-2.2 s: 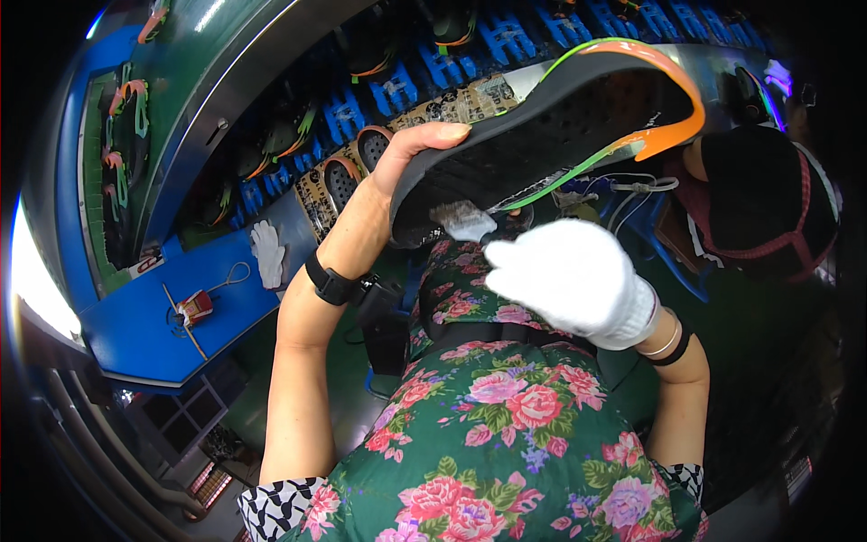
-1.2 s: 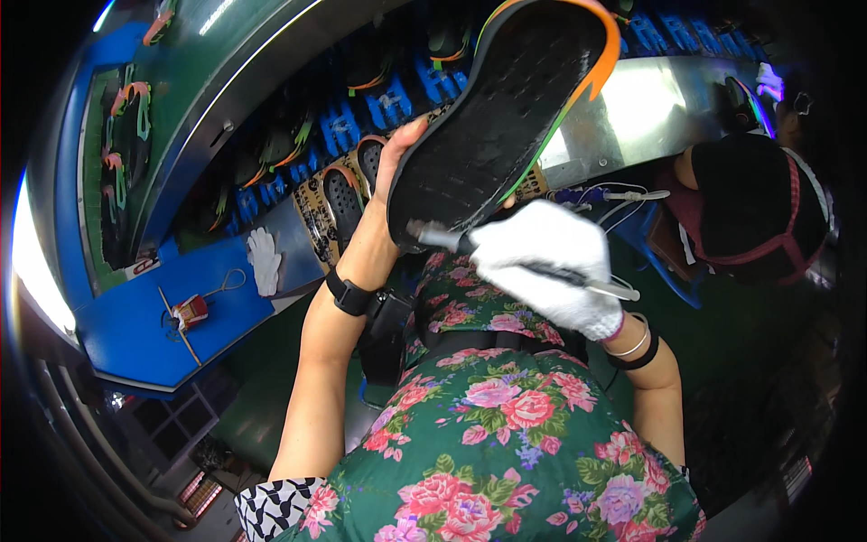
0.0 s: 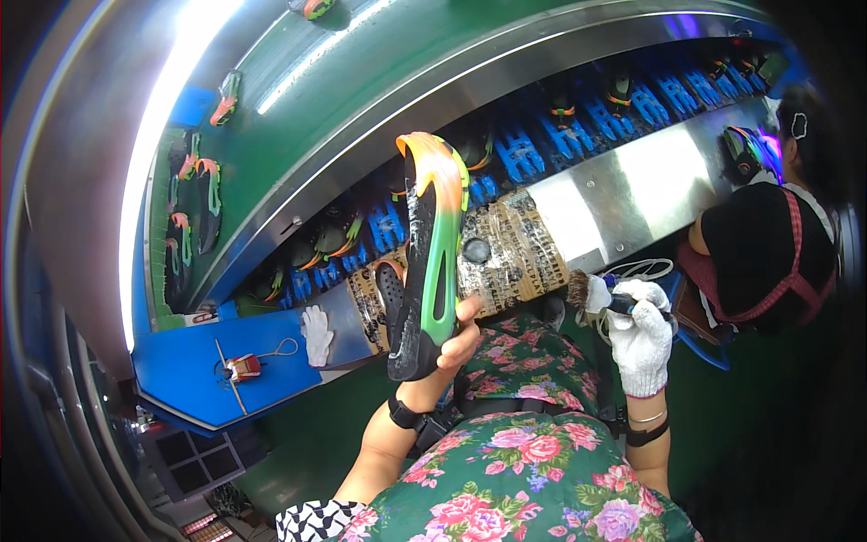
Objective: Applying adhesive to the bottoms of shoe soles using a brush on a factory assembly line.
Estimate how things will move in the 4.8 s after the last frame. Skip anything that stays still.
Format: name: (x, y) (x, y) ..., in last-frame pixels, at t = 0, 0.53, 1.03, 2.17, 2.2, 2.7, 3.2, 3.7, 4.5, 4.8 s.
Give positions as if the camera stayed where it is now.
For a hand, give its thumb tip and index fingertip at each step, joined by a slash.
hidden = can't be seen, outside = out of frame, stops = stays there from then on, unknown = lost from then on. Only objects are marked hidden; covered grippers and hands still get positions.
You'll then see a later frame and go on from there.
black shoe sole with orange and green trim: (431, 257) (339, 255) hidden hidden hidden hidden hidden hidden hidden hidden
black shoe sole with orange and green trim: hidden outside hidden (414, 199) (422, 220) (527, 317) (528, 255) (521, 259) (490, 227) (497, 228)
black-handled glue brush: (620, 304) (592, 286) (545, 284) (618, 272) (616, 272) (560, 270) (562, 236) (542, 243) (524, 258) (525, 267)
left hand: (408, 272)/(458, 305) (273, 313)/(380, 256) (228, 232)/(264, 190) (336, 148)/(324, 117) (346, 165)/(337, 132) (460, 286)/(552, 304) (448, 248)/(520, 218) (445, 268)/(523, 235) (436, 268)/(479, 237) (422, 258)/(508, 235)
right hand: (637, 314)/(637, 298) (603, 286)/(602, 272) (552, 281)/(548, 269) (623, 279)/(628, 267) (623, 278)/(628, 266) (574, 289)/(578, 264) (573, 265)/(578, 256) (557, 295)/(554, 256) (530, 311)/(526, 289) (539, 320)/(527, 295)

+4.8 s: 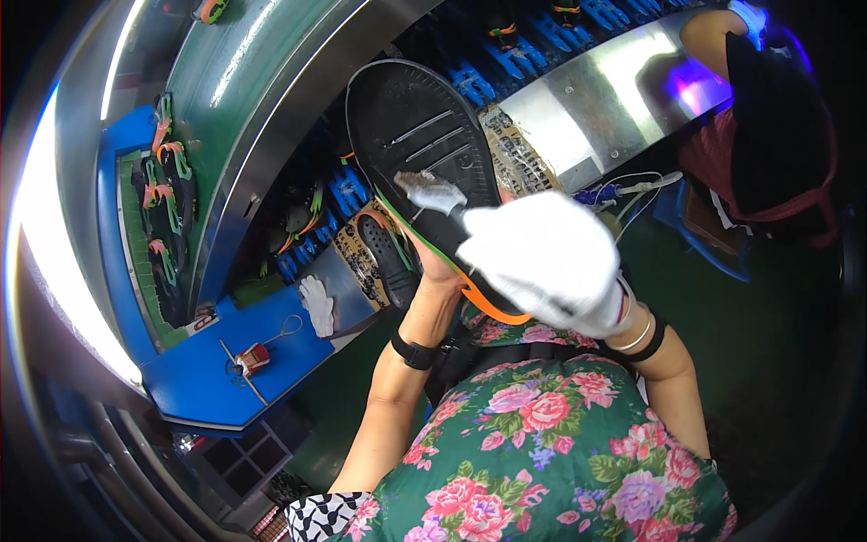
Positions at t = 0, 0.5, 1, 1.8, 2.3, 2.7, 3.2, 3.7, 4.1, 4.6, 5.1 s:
black shoe sole with orange and green trim: (431, 176) (423, 166) (400, 159) (381, 151) (376, 136) (374, 134) (363, 135) (366, 126) (373, 125) (366, 131) (364, 136)
black-handled glue brush: (467, 217) (475, 270) (496, 254) (513, 250) (510, 251) (521, 240) (518, 248) (507, 264) (508, 272) (529, 257) (491, 294)
left hand: (377, 215)/(461, 174) (393, 204)/(489, 192) (354, 200)/(462, 165) (333, 193)/(450, 148) (348, 194)/(459, 141) (337, 185)/(457, 137) (352, 180)/(446, 132) (360, 177)/(454, 125) (349, 195)/(462, 126) (363, 188)/(458, 131) (355, 199)/(459, 138)
right hand: (496, 275)/(472, 251) (502, 298)/(486, 284) (515, 290)/(503, 278) (534, 276)/(530, 254) (535, 286)/(524, 266) (544, 274)/(534, 253) (547, 281)/(542, 265) (543, 306)/(514, 293) (542, 326)/(510, 304) (546, 297)/(541, 288) (536, 349)/(501, 330)

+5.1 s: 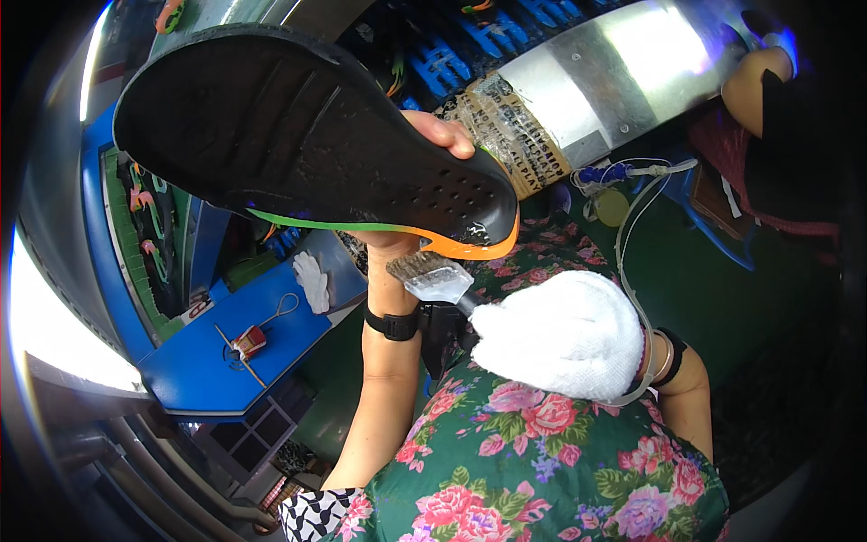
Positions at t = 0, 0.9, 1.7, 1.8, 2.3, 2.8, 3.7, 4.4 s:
black shoe sole with orange and green trim: (312, 142) (312, 158) (325, 153) (324, 153) (337, 141) (347, 141) (475, 139) (517, 165)
black-handled glue brush: (471, 308) (510, 277) (515, 278) (511, 279) (515, 270) (503, 294) (501, 314) (498, 269)
left hand: (308, 217)/(429, 132) (315, 200)/(440, 151) (315, 214)/(432, 157) (305, 218)/(432, 156) (359, 186)/(459, 159) (320, 209)/(463, 148) (343, 133)/(464, 102) (461, 106)/(528, 149)
right hand: (519, 367)/(480, 350) (528, 315)/(517, 309) (542, 305)/(541, 304) (532, 312)/(520, 304) (534, 305)/(518, 292) (525, 326)/(513, 320) (532, 339)/(511, 330) (525, 313)/(499, 303)

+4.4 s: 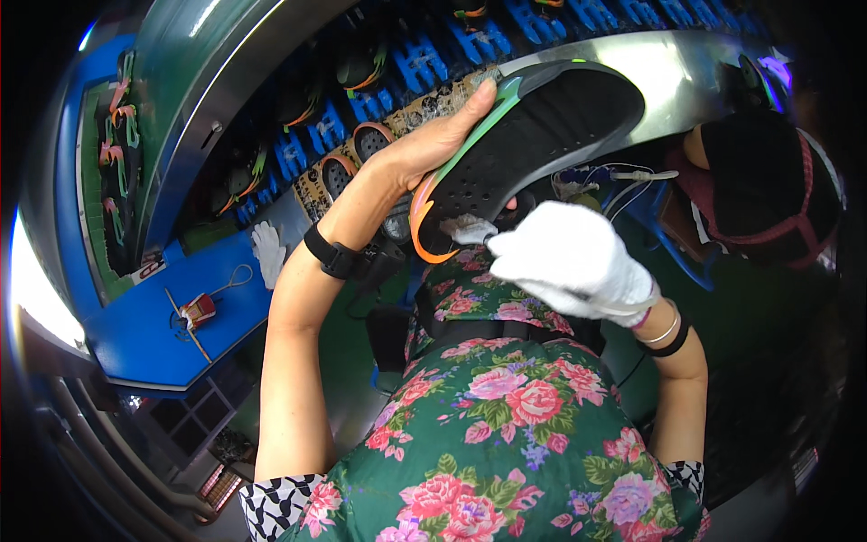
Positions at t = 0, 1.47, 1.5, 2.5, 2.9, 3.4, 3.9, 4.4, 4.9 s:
black shoe sole with orange and green trim: (522, 149) (487, 144) (491, 145) (424, 102) (401, 106) (381, 116) (392, 116) (497, 121) (533, 136)
black-handled glue brush: (499, 241) (542, 91) (538, 91) (506, 157) (476, 227) (478, 262) (459, 273) (465, 275) (496, 272)
left hand: (483, 82)/(531, 138) (424, 151)/(512, 132) (425, 155)/(509, 136) (378, 118)/(483, 76) (361, 127)/(468, 79) (328, 129)/(449, 80) (323, 143)/(455, 100) (401, 113)/(474, 118) (438, 104)/(495, 121)
right hand: (519, 289)/(498, 274) (561, 185)/(558, 137) (557, 188)/(552, 134) (524, 217)/(526, 200) (489, 275)/(470, 262) (495, 280)/(497, 274) (477, 308)/(456, 300) (496, 313)/(471, 295) (529, 315)/(501, 304)

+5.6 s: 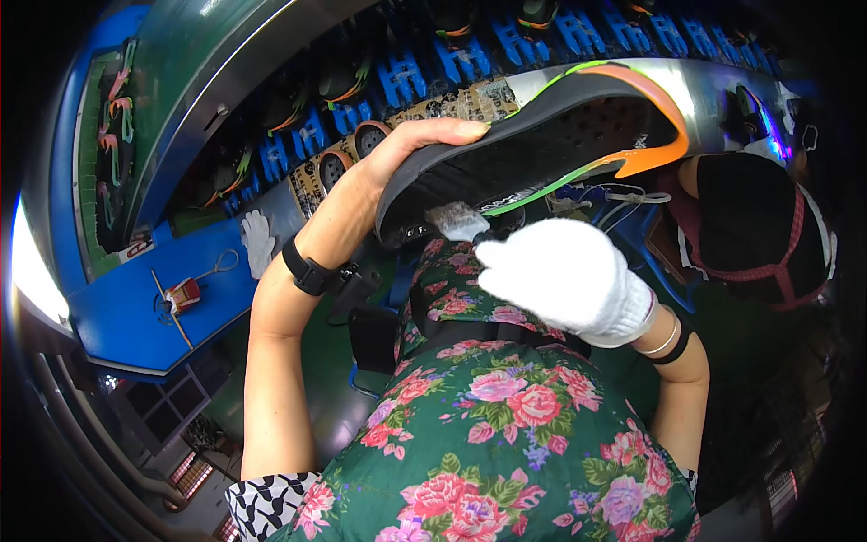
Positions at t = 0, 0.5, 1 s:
black shoe sole with orange and green trim: (528, 156) (494, 116) (470, 104)
black-handled glue brush: (486, 244) (469, 274) (479, 263)
left hand: (467, 124)/(503, 143) (389, 85)/(472, 95) (398, 96)/(477, 101)
right hand: (515, 299)/(488, 287) (491, 298)/(489, 282) (493, 281)/(495, 260)

